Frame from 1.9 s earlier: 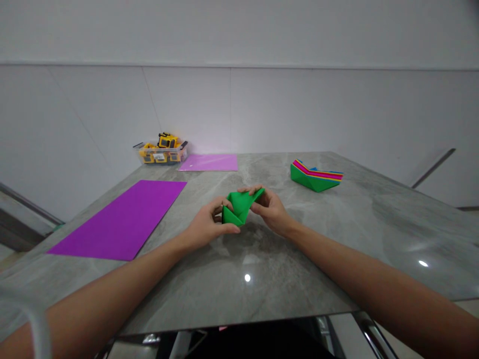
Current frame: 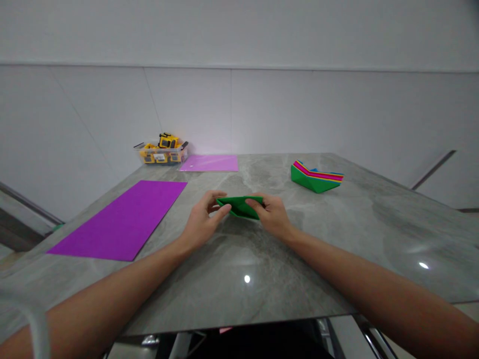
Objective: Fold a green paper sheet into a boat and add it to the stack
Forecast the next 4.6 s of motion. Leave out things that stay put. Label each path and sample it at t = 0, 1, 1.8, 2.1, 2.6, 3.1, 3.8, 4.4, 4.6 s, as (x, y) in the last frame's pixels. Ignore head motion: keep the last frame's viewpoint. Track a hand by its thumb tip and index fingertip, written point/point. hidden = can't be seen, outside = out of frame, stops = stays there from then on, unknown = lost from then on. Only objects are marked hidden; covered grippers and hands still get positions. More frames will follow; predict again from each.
green folded paper: (241, 206) (242, 211) (237, 206) (227, 213) (229, 213) (231, 211) (231, 208) (232, 213) (231, 214)
left hand: (231, 206)/(229, 196) (228, 204)/(222, 216) (217, 194)/(233, 209) (225, 210)/(230, 202) (233, 212)/(233, 203) (233, 213)/(234, 205) (232, 209)/(235, 197) (245, 233)/(243, 203) (245, 232)/(242, 206)
right hand: (246, 200)/(244, 206) (247, 196)/(251, 206) (244, 201)/(241, 203) (231, 229)/(226, 224) (232, 235)/(228, 223) (231, 231)/(229, 219) (231, 229)/(226, 224) (234, 227)/(224, 226) (234, 230)/(223, 229)

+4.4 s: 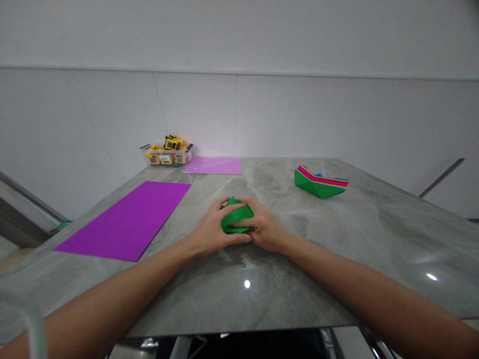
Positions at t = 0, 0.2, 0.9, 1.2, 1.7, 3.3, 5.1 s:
left hand: (249, 237)/(247, 206) (249, 236)/(246, 209) (240, 213)/(231, 198) (235, 208)/(230, 201) (238, 212)/(231, 195) (235, 206)/(234, 214) unknown
right hand: (238, 231)/(228, 229) (238, 233)/(227, 233) (234, 224)/(238, 202) (234, 220)/(237, 205) (234, 221)/(234, 211) (247, 210)/(244, 199) (242, 206)/(240, 208)

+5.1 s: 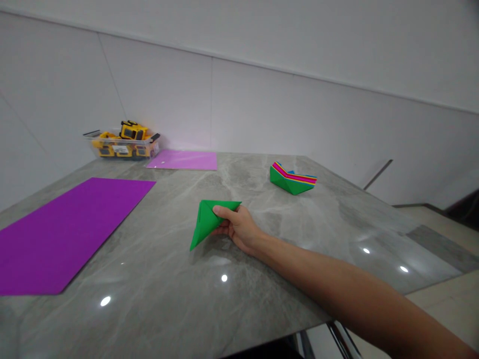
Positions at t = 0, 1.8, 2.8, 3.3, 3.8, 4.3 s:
right hand: (213, 208)/(212, 209) (217, 206)/(213, 207) (205, 231)/(200, 229) (204, 235)/(202, 230) (209, 242)/(207, 257) (212, 246)/(202, 260)

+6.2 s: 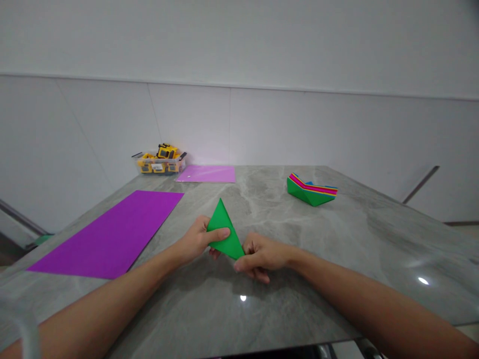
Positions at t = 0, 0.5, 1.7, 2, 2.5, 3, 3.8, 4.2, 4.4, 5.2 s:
green folded paper: (224, 232) (223, 230) (221, 226) (222, 224) (231, 246) (233, 248) (232, 259) (232, 250) (228, 244) (227, 238)
left hand: (232, 232)/(223, 250) (231, 229)/(221, 248) (228, 227)/(221, 243) (229, 224)/(221, 242) (235, 227)/(230, 250) (237, 228)/(228, 250) (239, 231)/(230, 255) (234, 226)/(223, 248) (231, 222)/(220, 245) (227, 215)/(218, 239)
right hand: (233, 268)/(253, 277) (234, 265)/(256, 272) (236, 251)/(258, 265) (232, 251)/(257, 265) (239, 233)/(248, 262) (229, 254)/(247, 264) (232, 251)/(250, 268) (230, 249)/(250, 276) (228, 254)/(244, 283) (231, 248)/(238, 278)

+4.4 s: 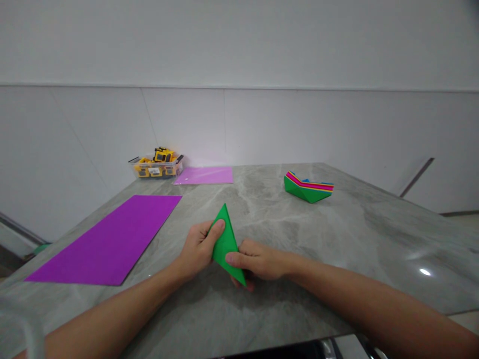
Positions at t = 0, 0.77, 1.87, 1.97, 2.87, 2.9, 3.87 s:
green folded paper: (226, 245) (224, 240) (220, 236) (220, 236) (227, 250) (229, 254) (233, 271)
left hand: (227, 224)/(218, 247) (223, 217)/(216, 241) (216, 215)/(211, 239) (216, 215)/(211, 238) (223, 222)/(215, 246) (225, 224)/(216, 249) (234, 237)/(222, 264)
right hand: (226, 255)/(242, 284) (228, 250)/(237, 279) (228, 261)/(253, 275) (229, 259)/(251, 276) (230, 259)/(249, 278) (231, 260)/(249, 279) (232, 258)/(255, 277)

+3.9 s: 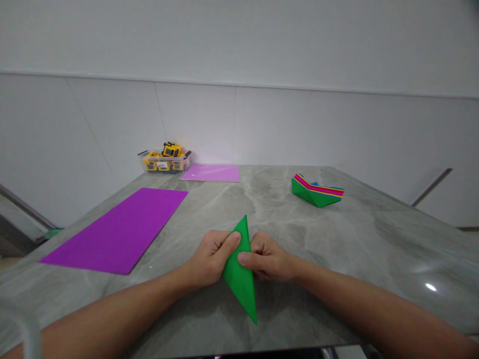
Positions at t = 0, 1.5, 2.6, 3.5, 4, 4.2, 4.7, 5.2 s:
green folded paper: (240, 269) (243, 265) (237, 284) (234, 281) (236, 283) (237, 283) stops
left hand: (243, 236)/(229, 262) (243, 235)/(231, 253) (245, 241)/(232, 265) (250, 250)/(226, 264) (246, 246)/(226, 262) (250, 245)/(239, 253) (245, 240)/(243, 268) (246, 233)/(235, 252)
right hand: (241, 256)/(262, 277) (245, 245)/(259, 263) (244, 244)/(264, 264) (248, 237)/(264, 262) (247, 241)/(263, 266) (250, 236)/(263, 261) (246, 241)/(261, 270) (235, 257)/(256, 277)

